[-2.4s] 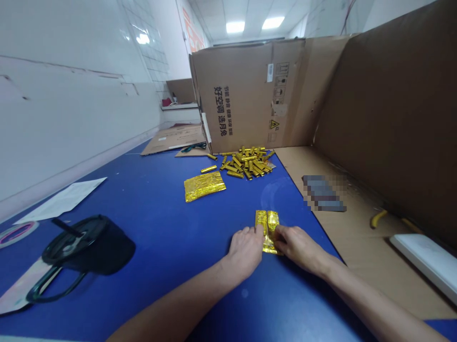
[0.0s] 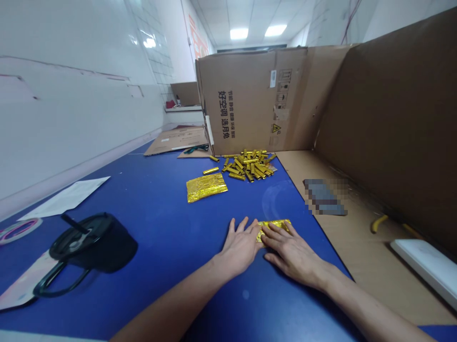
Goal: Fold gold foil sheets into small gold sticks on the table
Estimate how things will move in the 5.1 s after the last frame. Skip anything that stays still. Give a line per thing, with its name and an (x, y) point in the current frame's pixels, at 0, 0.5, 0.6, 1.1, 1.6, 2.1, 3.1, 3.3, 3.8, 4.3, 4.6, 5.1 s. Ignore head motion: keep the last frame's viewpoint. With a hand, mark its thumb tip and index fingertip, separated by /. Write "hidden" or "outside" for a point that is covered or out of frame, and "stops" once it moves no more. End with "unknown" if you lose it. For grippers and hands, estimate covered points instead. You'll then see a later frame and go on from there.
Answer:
gold foil sheet: (272, 229) (270, 228) (270, 229) (270, 262) (273, 259) (275, 270) (272, 257) (272, 255) (269, 250) (274, 263) (277, 278) (275, 266)
left hand: (261, 243)/(262, 226) (263, 247)/(263, 243) (261, 243)/(262, 241) (254, 244)/(265, 239) (258, 238)/(256, 229) (259, 242)/(258, 239) (262, 227)/(256, 235) (267, 230)/(259, 236) (266, 228)/(266, 228) (265, 230)/(260, 240) (271, 242)/(266, 248) (266, 235)/(261, 241)
right hand: (268, 256)/(258, 238) (265, 257)/(260, 241) (265, 255)/(262, 244) (264, 252)/(257, 228) (269, 246)/(268, 236) (272, 238)/(271, 238) (274, 231)/(269, 244) (275, 229)/(273, 243) (276, 229)/(276, 245) (273, 231)/(275, 245) (270, 240)/(276, 251) (274, 231)/(279, 240)

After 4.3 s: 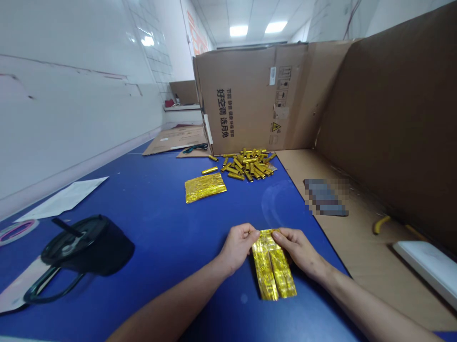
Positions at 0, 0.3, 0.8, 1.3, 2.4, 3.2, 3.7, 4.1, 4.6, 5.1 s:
gold foil sheet: (273, 266) (276, 282) (275, 269) (281, 277) (266, 265) (269, 261) (264, 252) (267, 255) stops
left hand: (264, 232)/(259, 242) (270, 244)/(265, 250) (265, 237)/(260, 243) (269, 244)/(262, 246) (260, 232)/(257, 233) (257, 232)/(258, 231) (252, 230)/(255, 221) (260, 244)/(263, 243) (257, 247)/(261, 246) (269, 297)/(260, 259)
right hand: (272, 233)/(274, 247) (269, 242)/(275, 254) (273, 232)/(278, 242) (268, 245)/(278, 254) (271, 234)/(279, 246) (273, 232)/(277, 242) (271, 230)/(273, 234) (270, 230)/(271, 233) (272, 251)/(268, 256) (299, 279)/(271, 251)

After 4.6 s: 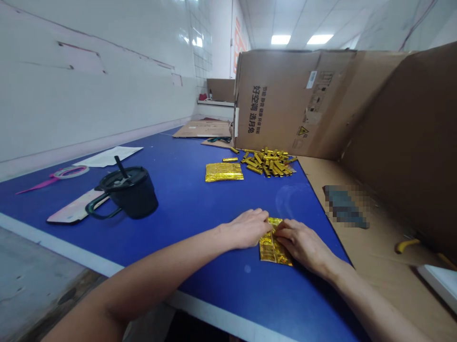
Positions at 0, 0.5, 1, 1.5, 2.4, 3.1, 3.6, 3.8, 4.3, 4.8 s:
gold foil sheet: (272, 244) (274, 241) (272, 231) stops
left hand: (264, 232)/(269, 233) (270, 274)/(267, 241) (265, 240)/(262, 240) (262, 237)/(265, 230) (275, 265)/(270, 253) (283, 284)/(282, 253) (288, 290)/(288, 256) stops
right hand: (280, 237)/(275, 242) (302, 269)/(279, 238) (291, 254)/(280, 245) (283, 237)/(286, 241) (283, 232)/(274, 225) (280, 233)/(271, 222) (280, 230)/(274, 218) (282, 224)/(279, 213) (278, 228)/(279, 211) (285, 221)/(286, 211)

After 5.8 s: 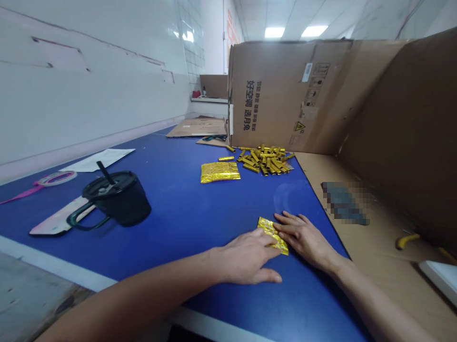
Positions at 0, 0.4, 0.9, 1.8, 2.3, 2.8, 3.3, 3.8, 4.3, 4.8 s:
gold foil sheet: (273, 235) (273, 232) (268, 225) (266, 223) (261, 222) (267, 227) (268, 227) (263, 224) (268, 227) (270, 228)
left hand: (283, 285)/(284, 256) (282, 274)/(283, 253) (269, 246)/(274, 242) (279, 269)/(271, 248) (279, 272)/(269, 247) (278, 269)/(271, 246) (277, 266)/(272, 247) (275, 265)/(272, 245) (273, 261)/(270, 247) (269, 243)/(273, 244)
right hand: (281, 234)/(271, 225) (285, 239)/(283, 243) (278, 238)/(276, 241) (275, 240)/(261, 228) (272, 238)/(261, 221) (279, 231)/(272, 216) (279, 246)/(270, 226) (275, 235)/(267, 219) (282, 242)/(275, 244) (282, 240)/(278, 245)

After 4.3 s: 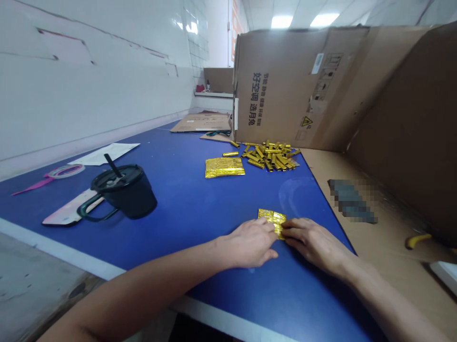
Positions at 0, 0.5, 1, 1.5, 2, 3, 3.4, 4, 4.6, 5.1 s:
left hand: (279, 256)/(275, 243) (274, 239)/(278, 240) (274, 240)/(276, 237) (272, 234)/(276, 238) (270, 230)/(269, 231) (262, 228)/(272, 226) (263, 232)/(281, 226) (262, 234)/(281, 233) (269, 235)/(280, 232) (270, 228)/(272, 235)

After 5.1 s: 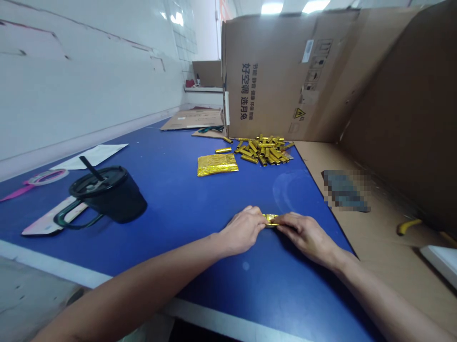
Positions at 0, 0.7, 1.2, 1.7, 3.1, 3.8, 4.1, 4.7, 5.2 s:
gold foil sheet: (270, 220) (270, 226) (268, 230) (269, 232) (275, 237) (272, 243) (274, 234) (270, 218) (269, 223)
left hand: (264, 224)/(266, 231) (262, 218)/(265, 221) (264, 224)/(262, 223) (263, 228)/(259, 230) (269, 233)/(274, 239) (273, 233)/(273, 243) (270, 227)/(270, 238) (262, 216)/(267, 218) (262, 222)/(263, 222)
right hand: (280, 226)/(272, 228) (280, 221)/(276, 226) (279, 223)/(274, 228) (277, 220)/(276, 219) (282, 218)/(292, 233) (278, 228)/(290, 244) (282, 222)/(297, 237) (280, 223)/(272, 217) (279, 226)/(274, 228)

